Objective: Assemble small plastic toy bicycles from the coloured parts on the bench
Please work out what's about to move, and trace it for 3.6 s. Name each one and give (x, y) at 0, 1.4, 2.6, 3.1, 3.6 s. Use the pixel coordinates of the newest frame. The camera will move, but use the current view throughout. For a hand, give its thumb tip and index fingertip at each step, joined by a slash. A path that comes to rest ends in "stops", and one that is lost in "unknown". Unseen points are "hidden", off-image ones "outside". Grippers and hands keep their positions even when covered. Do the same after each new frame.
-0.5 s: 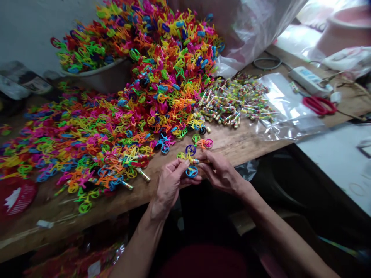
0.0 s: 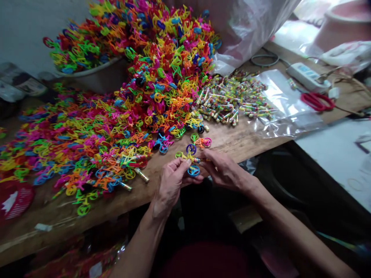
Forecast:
yellow toy bicycle with blue and purple wheels: (191, 160) (192, 163) (193, 170) (195, 172) (194, 169)
small shiny patterned tube piece: (197, 160) (198, 162) (199, 170) (200, 171) (206, 165)
left hand: (194, 160)/(194, 164) (196, 167)/(200, 167) (196, 174)/(202, 176) (203, 174)/(202, 172) (197, 171)/(202, 173)
right hand: (203, 164)/(199, 164) (203, 166)/(196, 164) (203, 172)/(196, 169) (206, 174)/(200, 174) (212, 165)/(204, 163)

